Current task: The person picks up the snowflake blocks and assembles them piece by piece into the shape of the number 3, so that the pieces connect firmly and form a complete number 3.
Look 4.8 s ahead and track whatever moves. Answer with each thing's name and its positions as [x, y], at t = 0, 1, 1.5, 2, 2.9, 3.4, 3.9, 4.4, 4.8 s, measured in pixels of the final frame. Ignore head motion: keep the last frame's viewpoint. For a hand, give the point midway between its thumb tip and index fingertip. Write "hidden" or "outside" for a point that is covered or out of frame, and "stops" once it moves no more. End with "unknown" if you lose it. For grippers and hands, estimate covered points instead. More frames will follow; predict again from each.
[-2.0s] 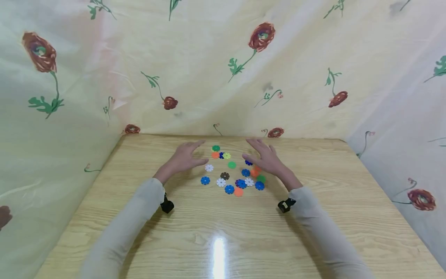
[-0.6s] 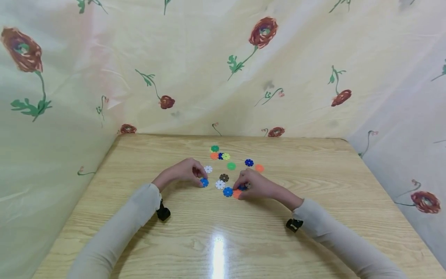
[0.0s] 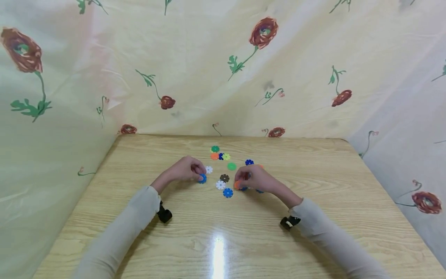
blue snowflake block: [202, 178] [222, 150] [228, 148] [230, 149] [231, 147] [231, 148] [229, 149] [228, 148] [225, 147]
orange snowflake block: [237, 185] [238, 150] [238, 146] [237, 149] [238, 146] [238, 148] [234, 149] stops
left hand: [211, 178] [230, 149] [236, 146] [238, 147] [238, 145] [239, 145] [237, 147] [236, 146] [233, 144]
right hand: [244, 184] [246, 149] [248, 145] [245, 148] [246, 145] [247, 146] [242, 147] [242, 149] [236, 172]

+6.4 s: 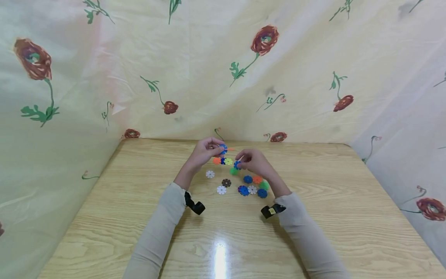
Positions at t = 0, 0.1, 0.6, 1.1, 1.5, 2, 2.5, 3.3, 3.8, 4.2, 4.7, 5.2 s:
blue snowflake block: [238, 165] [239, 158] [241, 149] [238, 150] [238, 152] [237, 153] [239, 152] [239, 152] [237, 153] [238, 153] [235, 153] [232, 152]
left hand: [231, 146] [231, 147] [231, 147] [231, 147] [232, 148] [232, 148] [234, 149] [236, 151] stops
right hand: [244, 163] [245, 157] [249, 146] [246, 148] [245, 148] [246, 150] [247, 149] [247, 148] [245, 149] [246, 149] [243, 151] [244, 153]

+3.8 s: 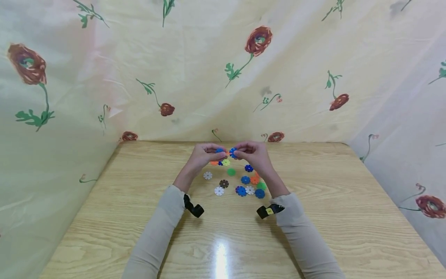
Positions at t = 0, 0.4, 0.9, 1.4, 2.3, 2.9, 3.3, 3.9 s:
blue snowflake block: [219, 151] [220, 152] [216, 154] [212, 151] [208, 149] [209, 149] [212, 154] [214, 155]
blue snowflake block: [233, 153] [234, 153] [231, 154] [228, 153] [224, 148] stops
blue snowflake block: [241, 191] [241, 191] [241, 191] [241, 191] [241, 191] [240, 186] [237, 171] [236, 151]
right hand: [241, 149] [242, 150] [239, 151] [240, 154] [246, 192] [245, 190] [242, 171] [243, 150]

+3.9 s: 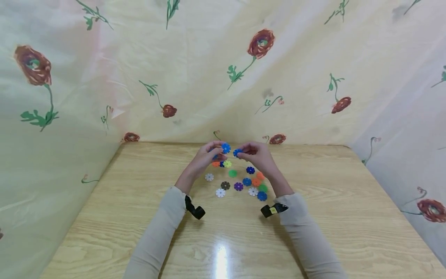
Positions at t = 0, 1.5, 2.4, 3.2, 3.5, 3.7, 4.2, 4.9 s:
blue snowflake block: [238, 153] [233, 153] [234, 153] [233, 152] [228, 151] stops
white snowflake block: [253, 191] [253, 191] [253, 191] [253, 191] [253, 191] [253, 191] [253, 190] [246, 178]
right hand: [245, 152] [241, 154] [240, 153] [239, 152] [241, 162] [247, 173] [260, 191] [253, 176]

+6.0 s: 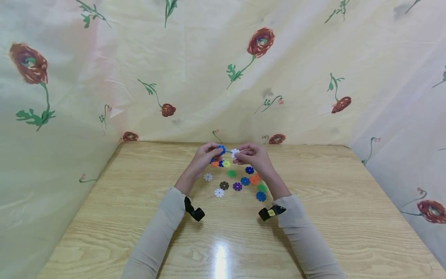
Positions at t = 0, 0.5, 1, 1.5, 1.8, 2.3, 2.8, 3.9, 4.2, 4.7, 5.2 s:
blue snowflake block: [212, 160] [213, 160] [214, 160] [216, 160] [215, 164] [214, 170] stops
blue snowflake block: [222, 150] [220, 149] [221, 150] [225, 148] [223, 149] [220, 154] [218, 153] [218, 159] stops
blue snowflake block: [261, 196] [261, 196] [261, 196] [261, 196] [261, 196] [261, 196] [261, 196] [261, 196] [257, 194] [255, 192] [247, 180]
left hand: [230, 149] [233, 151] [235, 154] [235, 146] [235, 149] [238, 153] [238, 153] [234, 151] stops
right hand: [243, 152] [244, 152] [243, 154] [245, 148] [246, 148] [243, 151] [242, 151] [263, 193] [262, 193] [261, 194] [255, 177]

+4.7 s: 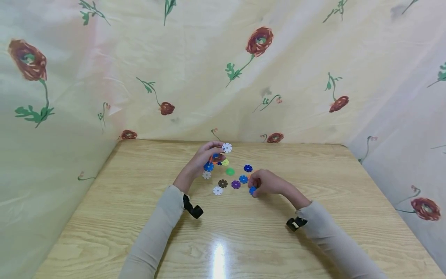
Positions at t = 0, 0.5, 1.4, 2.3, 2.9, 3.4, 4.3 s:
blue snowflake block: [209, 167] [209, 167] [211, 169] [212, 176] [214, 175] [211, 174] [207, 172]
blue snowflake block: [253, 191] [246, 179] [236, 151] [232, 153] [231, 151] [229, 152] [226, 149]
right hand: [259, 192] [253, 176] [244, 151] [240, 153] [239, 152] [237, 152] [245, 177]

